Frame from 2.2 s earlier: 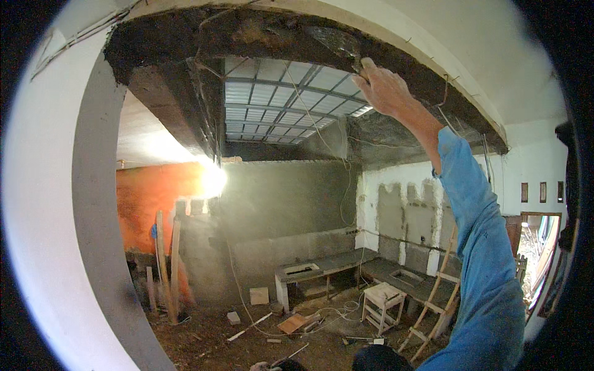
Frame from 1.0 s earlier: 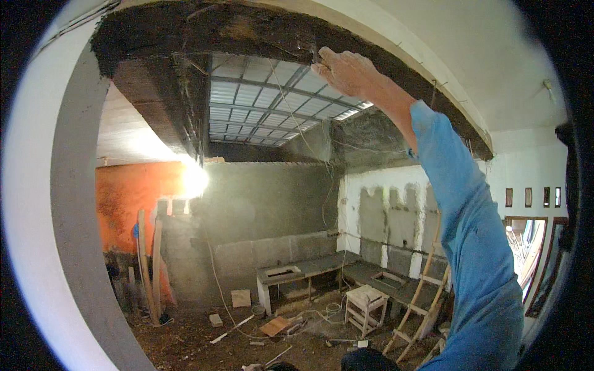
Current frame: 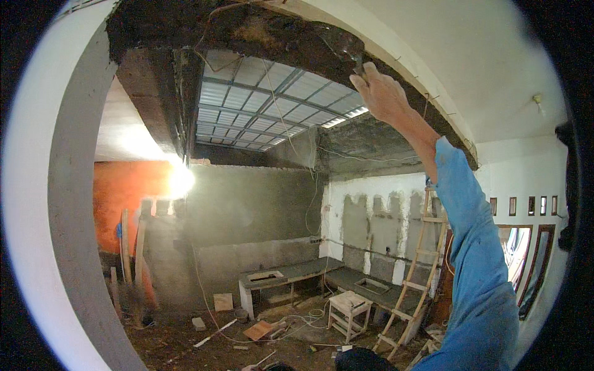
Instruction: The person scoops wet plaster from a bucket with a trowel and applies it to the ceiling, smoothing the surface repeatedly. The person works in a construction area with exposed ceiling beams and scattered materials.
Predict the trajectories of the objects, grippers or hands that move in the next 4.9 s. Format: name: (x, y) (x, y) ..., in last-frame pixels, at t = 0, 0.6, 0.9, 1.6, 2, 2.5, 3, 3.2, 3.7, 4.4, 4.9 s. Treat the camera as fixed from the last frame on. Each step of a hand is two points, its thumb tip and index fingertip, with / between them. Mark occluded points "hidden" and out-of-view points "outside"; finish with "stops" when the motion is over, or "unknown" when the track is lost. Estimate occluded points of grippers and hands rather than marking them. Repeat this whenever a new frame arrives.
metal trowel with wooden handle: (347, 47) (338, 45) (337, 57) (311, 31) (326, 65) (332, 48) (321, 51) (324, 88) (329, 50) (339, 54) (309, 35)
right hand: (354, 78)/(367, 76) (346, 74)/(360, 68) (345, 85)/(357, 73) (325, 61)/(338, 52) (340, 89)/(352, 83) (345, 75)/(356, 69) (336, 79)/(348, 82) (340, 109)/(351, 106) (343, 74)/(356, 76) (351, 78)/(362, 71) (320, 57)/(334, 51)

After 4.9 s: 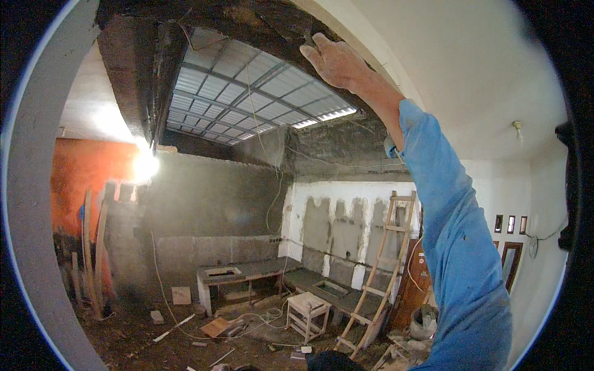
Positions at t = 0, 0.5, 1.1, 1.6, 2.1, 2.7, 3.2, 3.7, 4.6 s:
metal trowel with wooden handle: (297, 28) (333, 66) (336, 39) (326, 41) (338, 49) (324, 31) (299, 55) (324, 37) (310, 18)
right hand: (304, 51)/(319, 48) (336, 85)/(349, 80) (337, 65)/(351, 56) (329, 70)/(342, 67) (340, 73)/(354, 71) (326, 62)/(339, 57) (307, 77)/(320, 70) (327, 63)/(341, 58) (314, 46)/(326, 39)

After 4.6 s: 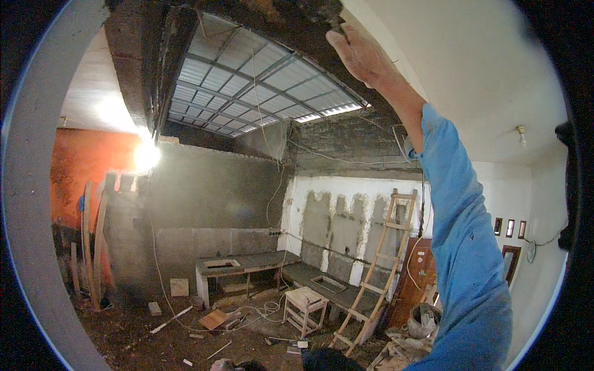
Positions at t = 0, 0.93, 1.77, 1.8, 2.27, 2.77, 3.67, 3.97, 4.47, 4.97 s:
metal trowel with wooden handle: (326, 11) (341, 14) (337, 199) (329, 223) (231, 347) (219, 364) outside outside outside (199, 282)
black plaster bucket: (248, 366) (258, 368) (231, 356) (229, 356) (213, 347) (208, 370) outside outside outside outside
left hand: (243, 368)/(233, 367) (250, 366)/(240, 362) (233, 359)/(233, 357) (236, 363)/(231, 359) (203, 357)/(199, 357) (172, 360)/(170, 359) (184, 365)/(177, 366) (179, 363)/(167, 362) (173, 369)/(165, 370) outside
right hand: (329, 39)/(340, 32) (349, 30)/(363, 22) (354, 210)/(360, 208) (347, 231)/(353, 229) (265, 352)/(263, 349) (240, 367)/(243, 365) outside outside (258, 370)/(257, 369) (244, 289)/(233, 273)

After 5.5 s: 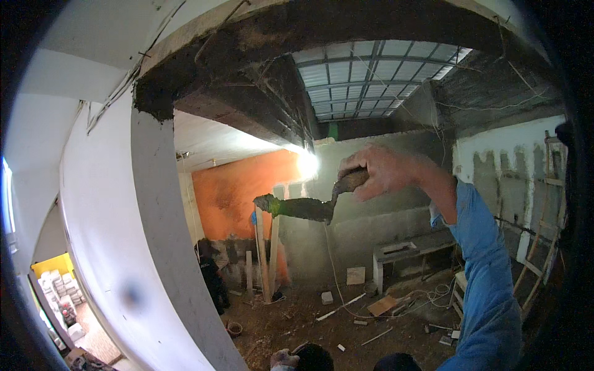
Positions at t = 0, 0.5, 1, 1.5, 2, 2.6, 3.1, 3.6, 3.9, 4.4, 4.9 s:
metal trowel with wooden handle: (309, 209) (348, 161) (324, 47) (335, 53) (314, 50) (319, 38) (352, 31) (336, 39) (341, 58) (323, 40) (324, 34)
black plaster bucket: (313, 358) (319, 358) (324, 357) (319, 361) (329, 360) (331, 361) (337, 362) (334, 364) (336, 365) (339, 362) (347, 356)
left hand: (295, 355)/(291, 354) (302, 355)/(298, 353) (304, 355)/(302, 355) (302, 356)/(300, 356) (313, 356)/(312, 354) (316, 355)/(314, 352) (320, 356)/(320, 353) (318, 356)/(316, 353) (321, 356)/(320, 353) (325, 356)/(324, 353) (331, 355)/(329, 353)
right hand: (360, 196)/(356, 183) (376, 157)/(382, 158) (351, 86)/(356, 66) (362, 84)/(364, 66) (343, 73)/(347, 61) (358, 57)/(358, 40) (375, 53)/(376, 31) (368, 63)/(368, 47) (368, 72)/(369, 55) (358, 66)/(359, 50) (355, 51)/(355, 30)

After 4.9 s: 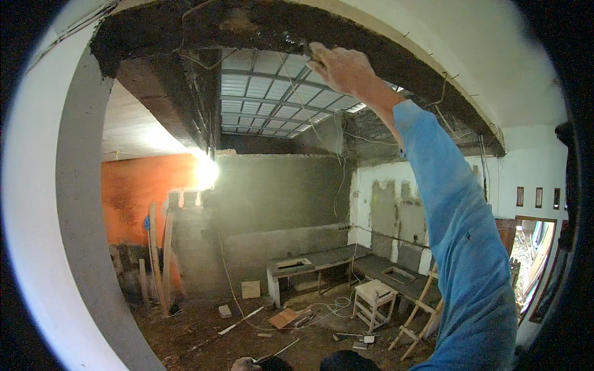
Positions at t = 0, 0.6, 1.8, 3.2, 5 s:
metal trowel with wooden handle: (291, 42) (312, 189) (280, 358) (272, 340) (286, 96)
black plaster bucket: (274, 365) (268, 359) (267, 364) (251, 369) (256, 368)
left hand: (257, 365)/(254, 363) (250, 369)/(246, 368) (241, 356)/(235, 356) (225, 362)/(218, 364) (236, 358)/(237, 363)
right hand: (312, 65)/(318, 48) (328, 217)/(334, 211) (301, 360)/(304, 358) (312, 340)/(304, 328) (318, 127)/(323, 113)

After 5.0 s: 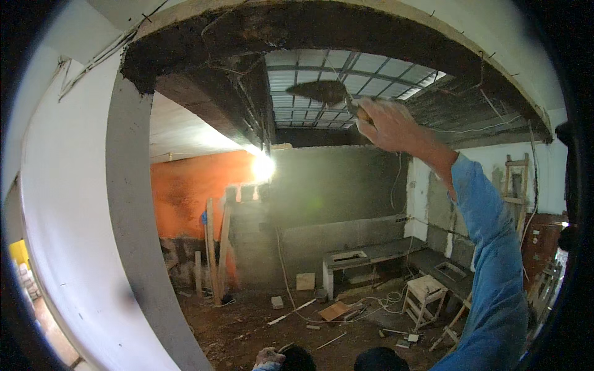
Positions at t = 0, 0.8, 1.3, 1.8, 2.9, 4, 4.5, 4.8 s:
metal trowel with wooden handle: (327, 93) (315, 18) (354, 42) (359, 21) (299, 38) (305, 31) (332, 46) (338, 52)
black plaster bucket: (295, 359) (313, 358) (309, 355) (314, 354) (311, 357) (317, 358) (311, 362) (311, 363)
left hand: (278, 348)/(278, 353) (299, 350)/(297, 348) (295, 352)/(292, 348) (296, 352)/(294, 349) (296, 352)/(295, 350) (302, 351)/(299, 350) (298, 354)/(295, 353) (297, 354)/(296, 354)
right hand: (362, 121)/(365, 106) (345, 44)/(361, 36) (376, 71)/(386, 63) (384, 50)/(394, 43) (326, 58)/(335, 50) (334, 54)/(342, 42) (359, 68)/(364, 54) (360, 66)/(369, 55)

